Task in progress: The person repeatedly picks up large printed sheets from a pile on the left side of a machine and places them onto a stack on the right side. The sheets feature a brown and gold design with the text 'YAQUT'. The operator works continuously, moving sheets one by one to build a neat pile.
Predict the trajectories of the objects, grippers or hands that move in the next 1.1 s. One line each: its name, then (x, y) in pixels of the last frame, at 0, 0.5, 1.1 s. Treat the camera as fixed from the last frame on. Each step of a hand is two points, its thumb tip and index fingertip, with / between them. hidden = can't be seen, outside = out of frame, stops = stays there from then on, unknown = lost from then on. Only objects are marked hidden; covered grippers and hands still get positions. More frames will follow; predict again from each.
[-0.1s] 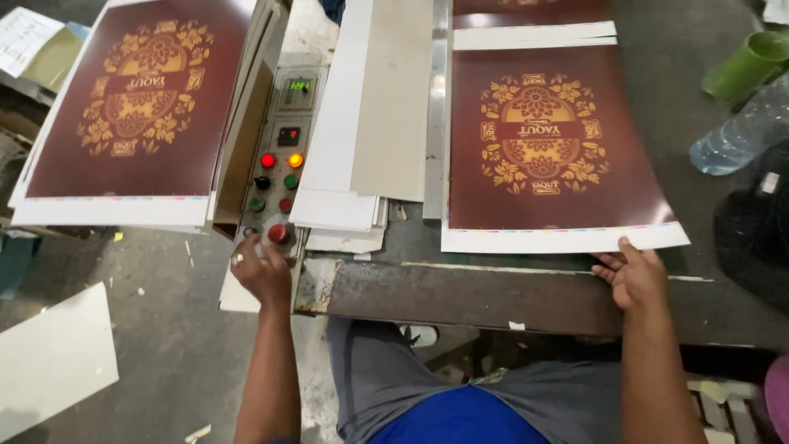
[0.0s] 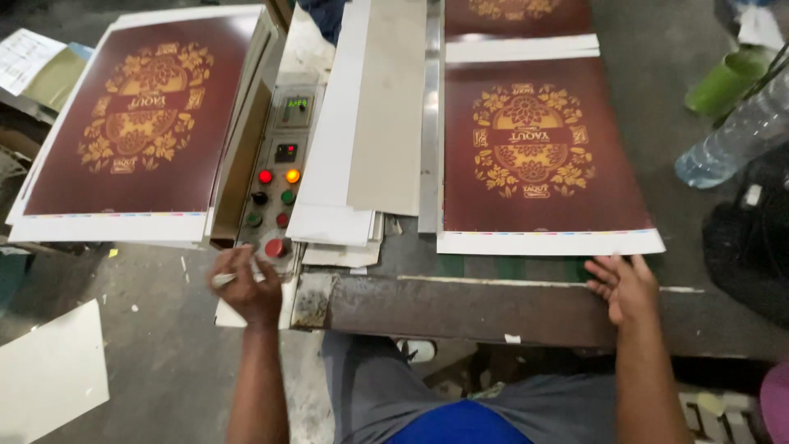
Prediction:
brown and gold YAQUT printed sheet: (534, 146) (520, 90) (520, 90)
left hand: (255, 251)/(246, 242) (209, 216)/(169, 212) (205, 231)/(185, 228)
right hand: (615, 256)/(623, 250) (571, 307)/(569, 287) (554, 312)/(545, 296)

